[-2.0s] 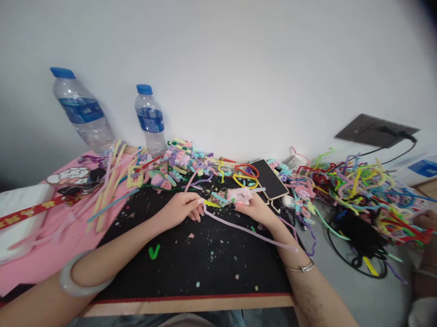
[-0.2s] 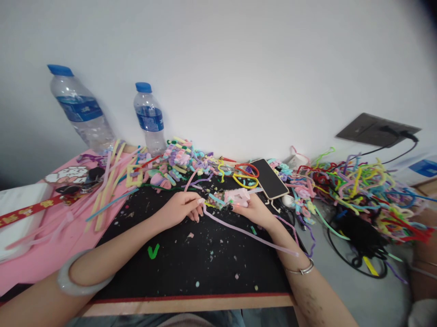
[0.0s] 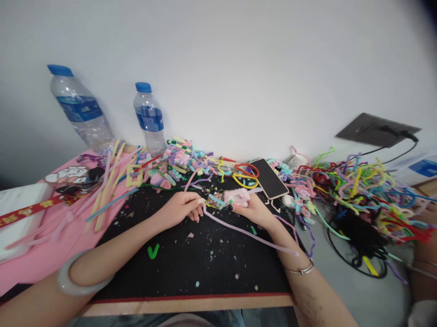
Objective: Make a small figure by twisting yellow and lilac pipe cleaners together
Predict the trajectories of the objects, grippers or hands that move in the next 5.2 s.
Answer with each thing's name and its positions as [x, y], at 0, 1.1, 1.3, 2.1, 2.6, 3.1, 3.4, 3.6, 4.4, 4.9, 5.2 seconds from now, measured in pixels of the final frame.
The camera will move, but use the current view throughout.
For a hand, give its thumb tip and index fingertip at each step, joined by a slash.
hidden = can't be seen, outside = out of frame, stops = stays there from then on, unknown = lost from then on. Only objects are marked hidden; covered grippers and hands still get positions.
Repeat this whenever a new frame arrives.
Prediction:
pale pink hot glue gun: [234, 197] [238, 191] [239, 188] [236, 190] stops
twisted lilac and yellow pipe cleaners: [206, 210] [205, 205] [206, 207] [211, 213] [214, 216] stops
left hand: [205, 199]/[202, 212] [205, 199]/[202, 212] [206, 201]/[203, 213] [210, 208]/[209, 219] [212, 213]/[210, 225] [213, 215]/[211, 227] [213, 213]/[211, 226] [212, 213]/[211, 225] [213, 216]/[212, 223] stops
right hand: [232, 207]/[229, 202] [236, 199]/[233, 195] [241, 195]/[238, 186] [213, 223]/[217, 221] [222, 213]/[222, 219] [222, 208]/[228, 217] [222, 209]/[226, 216] [221, 210]/[225, 216] stops

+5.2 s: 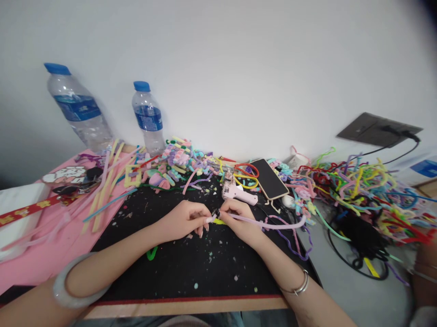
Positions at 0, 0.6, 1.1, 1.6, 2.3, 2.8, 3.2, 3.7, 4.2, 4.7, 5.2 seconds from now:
pale pink hot glue gun: [236, 191] [236, 191] [236, 191] [236, 191] [236, 191] [236, 191] [236, 191] [236, 191] [235, 191] [250, 186] [238, 198]
twisted lilac and yellow pipe cleaners: [214, 220] [213, 221] [213, 220] [213, 220] [214, 215] [213, 214] [212, 210] [208, 201] [208, 223] [207, 210] [206, 211]
left hand: [212, 219]/[209, 226] [212, 221]/[210, 227] [210, 223]/[210, 226] [209, 222]/[210, 228] [211, 216]/[212, 218] [212, 211]/[211, 221] [211, 209]/[210, 215] [207, 200]/[206, 207] [209, 219]/[206, 227] [206, 207]/[204, 213] [207, 206]/[204, 213]
right hand: [220, 213]/[223, 219] [220, 211]/[222, 219] [219, 212]/[222, 220] [219, 213]/[222, 220] [223, 208]/[224, 214] [220, 219]/[216, 218] [220, 218]/[216, 218] [231, 205]/[226, 191] [239, 200]/[239, 186] [241, 193]/[240, 189] [235, 210]/[229, 199]

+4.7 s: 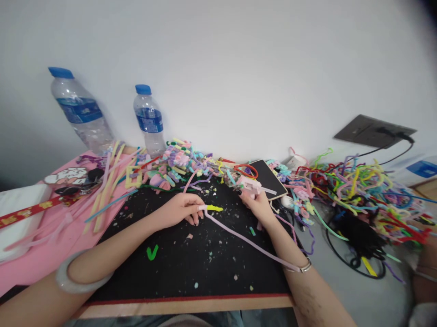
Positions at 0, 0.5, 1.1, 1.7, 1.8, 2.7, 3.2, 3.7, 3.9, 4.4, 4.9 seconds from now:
pale pink hot glue gun: [249, 186] [238, 198] [237, 200] [237, 198] [237, 198] [237, 191] stops
twisted lilac and yellow pipe cleaners: [207, 210] [206, 211] [207, 212] [207, 212] [207, 212] [208, 216] [210, 212] [211, 212] [211, 211] [211, 212] [214, 218]
left hand: [206, 207]/[204, 213] [207, 206]/[204, 213] [207, 206]/[204, 214] [207, 206]/[203, 213] [207, 206]/[203, 214] [208, 213]/[206, 220] [209, 209]/[207, 216] [210, 210]/[209, 215] [209, 209]/[208, 215] [208, 210]/[207, 217] [210, 217]/[208, 225]
right hand: [241, 193]/[240, 189] [234, 210]/[228, 200] [233, 211]/[226, 201] [234, 210]/[226, 198] [234, 210]/[227, 197] [241, 197]/[238, 187] [219, 223]/[224, 205] [216, 221]/[218, 221] [214, 223]/[218, 220] [218, 218]/[222, 221] [222, 211]/[230, 221]

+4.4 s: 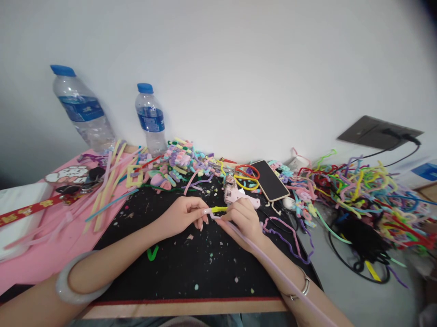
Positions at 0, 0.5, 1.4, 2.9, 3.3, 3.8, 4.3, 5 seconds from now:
twisted lilac and yellow pipe cleaners: [212, 213] [214, 219] [216, 222] [216, 227] [217, 223] [215, 221] [214, 221] [213, 211]
left hand: [209, 210]/[208, 218] [211, 218]/[209, 226] [215, 221]/[213, 229] [214, 226]/[211, 237] [215, 223]/[213, 228] [211, 221]/[211, 227] [211, 221]/[211, 229] [212, 210]/[212, 218]
right hand: [219, 219]/[223, 223] [223, 212]/[231, 223] [222, 210]/[231, 218] [217, 224]/[225, 224] [219, 217]/[225, 220] [219, 216]/[224, 221] [218, 215]/[222, 220] [221, 220]/[216, 219]

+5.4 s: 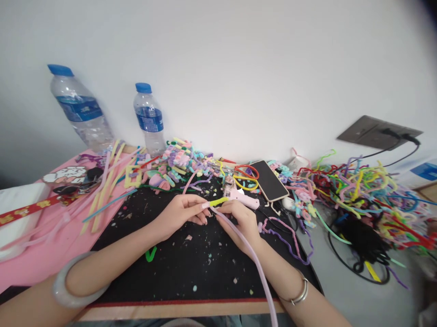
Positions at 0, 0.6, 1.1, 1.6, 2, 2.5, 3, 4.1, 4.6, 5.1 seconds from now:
pale pink hot glue gun: [236, 195] [235, 195] [244, 191] [237, 201] [236, 202] [237, 201] [237, 200] [236, 193] stops
twisted lilac and yellow pipe cleaners: [210, 205] [208, 209] [206, 208] [207, 210] [207, 210] [207, 210] [207, 211] [207, 214] [208, 211] [210, 216]
left hand: [209, 204]/[209, 210] [208, 208]/[207, 215] [206, 207]/[204, 213] [207, 207]/[204, 214] [207, 207]/[204, 214] [207, 208]/[204, 215] [207, 209]/[205, 215] [206, 213]/[205, 218] [207, 209]/[205, 215] [211, 216]/[207, 222]
right hand: [220, 216]/[216, 213] [239, 204]/[241, 186] [239, 200]/[236, 194] [233, 213]/[227, 204] [233, 213]/[227, 204] [233, 212]/[226, 201] [233, 211]/[227, 200] [241, 199]/[243, 181] [216, 226]/[209, 217] [217, 219]/[218, 221]

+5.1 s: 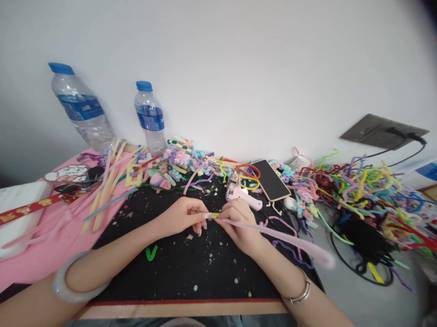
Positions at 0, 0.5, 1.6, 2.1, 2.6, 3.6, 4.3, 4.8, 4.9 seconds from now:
twisted lilac and yellow pipe cleaners: [211, 215] [214, 223] [214, 223] [214, 229] [214, 228] [214, 226] [215, 218] [213, 221] [213, 221]
left hand: [212, 215]/[207, 222] [211, 222]/[207, 230] [213, 223]/[210, 229] [213, 227]/[209, 232] [212, 227]/[209, 232] [214, 226]/[207, 234] [211, 216]/[210, 224] [211, 221]/[206, 230] [210, 222]/[206, 232]

